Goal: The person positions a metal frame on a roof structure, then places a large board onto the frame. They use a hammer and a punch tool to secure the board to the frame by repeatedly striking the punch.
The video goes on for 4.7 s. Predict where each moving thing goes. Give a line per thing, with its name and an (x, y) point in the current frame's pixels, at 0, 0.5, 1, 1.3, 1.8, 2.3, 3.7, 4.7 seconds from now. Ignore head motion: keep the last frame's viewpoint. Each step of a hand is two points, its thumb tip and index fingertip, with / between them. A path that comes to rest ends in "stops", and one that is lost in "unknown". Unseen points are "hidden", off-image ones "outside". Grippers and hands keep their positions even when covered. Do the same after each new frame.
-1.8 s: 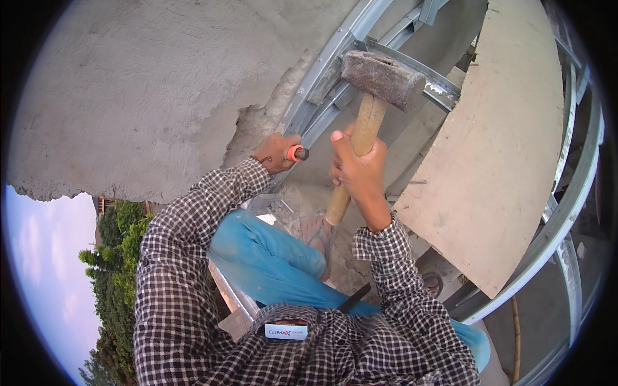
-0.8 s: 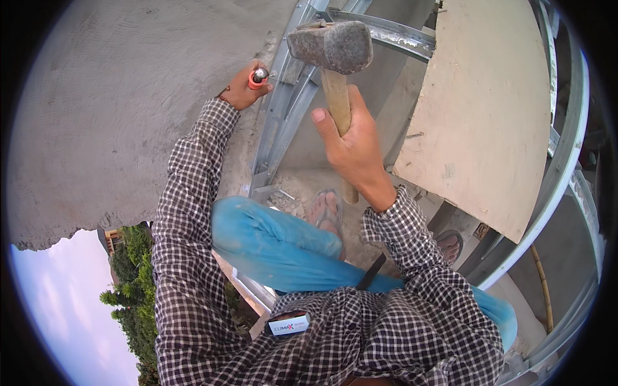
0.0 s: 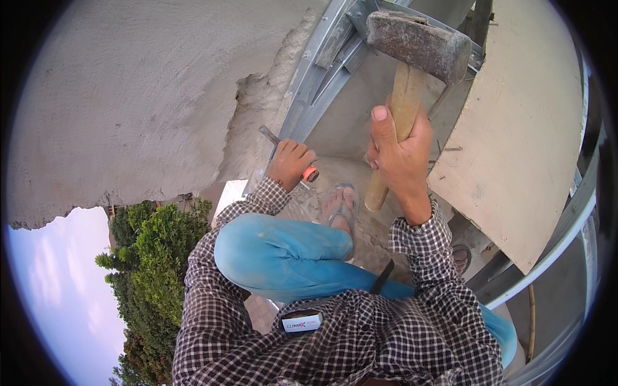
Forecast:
sledge hammer with wooden handle: (407, 92) (383, 107) (386, 114) (463, 120) (340, 136) (336, 132) (524, 119) (410, 95)
metal chisel with orange grip: (293, 157) (279, 150) (307, 102) (304, 95) (297, 98) (298, 93) (286, 90) (299, 92)
left hand: (313, 162)/(307, 160) (298, 149)/(287, 142) (314, 102)/(316, 88) (311, 93)/(310, 78) (309, 92)/(301, 79) (309, 89)/(299, 76) (297, 85)/(283, 81) (312, 85)/(297, 87)
right hand: (374, 108)/(374, 105) (358, 121)/(361, 102) (361, 126)/(360, 124) (424, 123)/(419, 126) (325, 146)/(332, 152) (327, 141)/(334, 149) (497, 103)/(465, 114) (385, 106)/(388, 108)

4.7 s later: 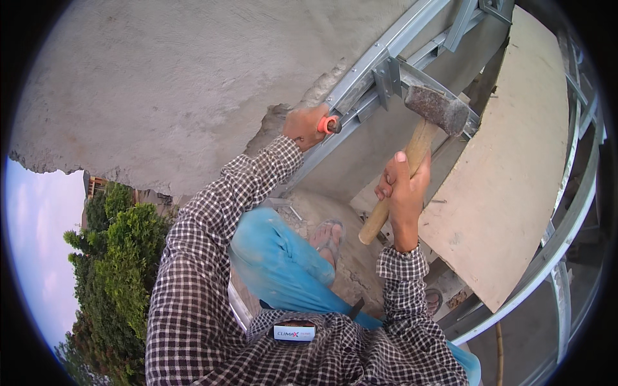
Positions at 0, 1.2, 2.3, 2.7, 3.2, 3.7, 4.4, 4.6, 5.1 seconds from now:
sledge hammer with wooden handle: (420, 145) (348, 153) (355, 148) (394, 148) (515, 239) (415, 176) (393, 159) (415, 166) (395, 207)
metal chisel with orange grip: (322, 124) (309, 114) (316, 117) (329, 151) (327, 135) (320, 132) (317, 148) (317, 153) (331, 153)
left hand: (334, 121)/(321, 120) (323, 105)/(311, 107) (326, 113)/(316, 112) (346, 153)/(340, 146) (342, 132)/(326, 130) (337, 132)/(321, 128) (338, 146)/(324, 142) (335, 152)/(321, 151) (346, 153)/(337, 146)
right hand: (400, 150)/(400, 152) (335, 157)/(341, 164) (344, 152)/(350, 158) (370, 157)/(375, 165) (499, 203)/(490, 206) (390, 172)/(389, 178) (368, 162)/(371, 171) (386, 165)/(388, 175) (375, 209)/(376, 220)

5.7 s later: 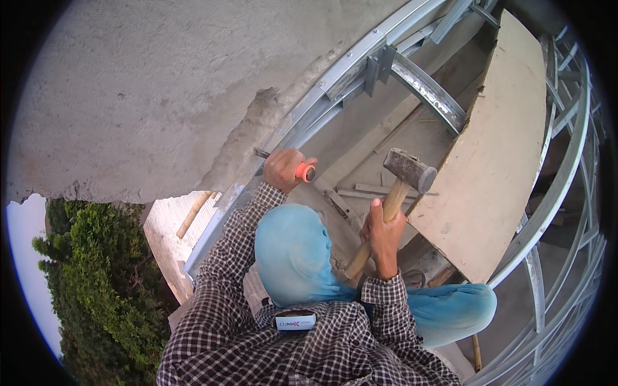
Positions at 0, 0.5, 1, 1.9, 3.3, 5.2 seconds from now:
sledge hammer with wooden handle: (394, 200) (475, 215) (412, 173) (357, 163) (335, 161) (500, 193)
metal chisel with orange grip: (292, 167) (308, 125) (300, 116) (305, 109) (290, 112) (284, 113)
left hand: (311, 160)/(296, 163) (326, 118)/(313, 118) (316, 111)/(306, 109) (320, 105)/(311, 104) (308, 108)/(304, 106) (296, 108)/(293, 108)
right hand: (373, 198)/(370, 209) (447, 200)/(429, 196) (393, 170)/(384, 180) (351, 172)/(348, 182) (319, 166)/(324, 173) (472, 153)/(458, 156)

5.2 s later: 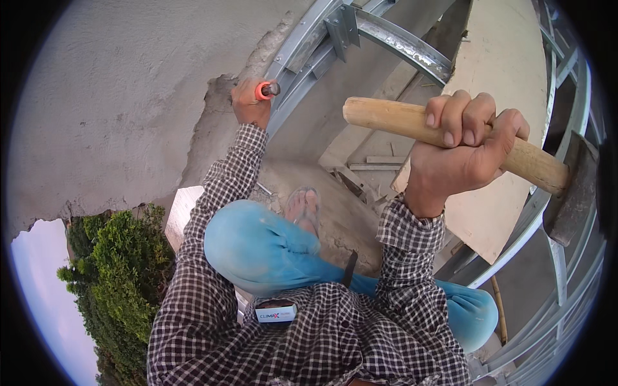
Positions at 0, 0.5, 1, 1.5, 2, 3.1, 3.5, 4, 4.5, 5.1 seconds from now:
sledge hammer with wooden handle: (502, 148) (465, 120) (385, 102) (310, 118) (307, 122) (355, 103) (352, 126) (301, 161) (412, 155) (383, 154)
metal chisel with orange grip: (259, 92) (255, 91) (254, 88) (249, 88) (256, 90) (257, 164) (271, 120) (258, 125) (257, 108) (250, 109)
left hand: (271, 84)/(267, 85) (270, 83)/(262, 86) (267, 82)/(260, 84) (263, 80)/(255, 84) (270, 81)/(262, 84) (268, 154)/(261, 156) (282, 116)/(275, 112) (268, 120)/(263, 115) (263, 104)/(256, 101) (258, 101)/(250, 102)
right hand: (457, 97)/(442, 104) (411, 89)/(397, 100) (353, 95)/(348, 110) (292, 128)/(300, 135) (292, 132)/(297, 138) (329, 111)/(336, 118) (326, 121)/(329, 133) (287, 173)/(297, 179) (354, 130)/(360, 143) (313, 128)/(311, 145)

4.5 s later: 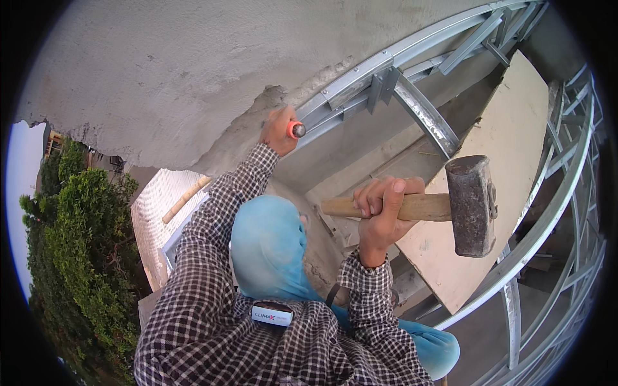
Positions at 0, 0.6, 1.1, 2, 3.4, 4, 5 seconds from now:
sledge hammer with wooden handle: (430, 207) (410, 202) (381, 172) (313, 167) (327, 170) (365, 159) (384, 164)
metal chisel with orange grip: (290, 128) (283, 127) (283, 126) (288, 126) (278, 124) (294, 134) (256, 177)
left hand: (295, 127)/(292, 122) (293, 123)/(287, 121) (290, 123)/(284, 122) (301, 122)/(291, 121) (290, 122)/(278, 119) (304, 128)/(298, 127) (266, 164)/(257, 166)
right hand: (396, 178)/(391, 189) (366, 166)/(355, 179) (352, 163)/(349, 168) (300, 175)/(306, 183) (310, 174)/(314, 183) (341, 158)/(345, 167) (357, 158)/(361, 169)

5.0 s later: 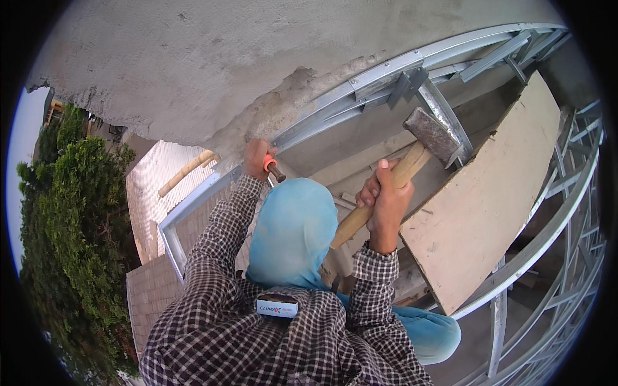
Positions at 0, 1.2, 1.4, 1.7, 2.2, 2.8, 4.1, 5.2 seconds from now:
sledge hammer with wooden handle: (408, 166) (386, 191) (372, 213) (319, 195) (388, 216) (366, 207) (323, 189) (362, 232)
metal chisel with orange grip: (266, 160) (298, 145) (295, 145) (282, 140) (288, 134) (299, 145) (272, 150) (288, 139)
left hand: (277, 148)/(268, 149) (306, 144)/(303, 138) (304, 146)/(300, 139) (293, 141)/(288, 135) (308, 134)/(295, 132) (315, 138)/(306, 138) (279, 143)/(279, 138) (299, 126)/(298, 122)
right hand: (383, 157)/(384, 168) (366, 174)/(364, 183) (347, 188)/(338, 198) (307, 196)/(309, 202) (363, 191)/(359, 201) (335, 191)/(336, 199) (309, 189)/(312, 193) (326, 197)/(326, 201)

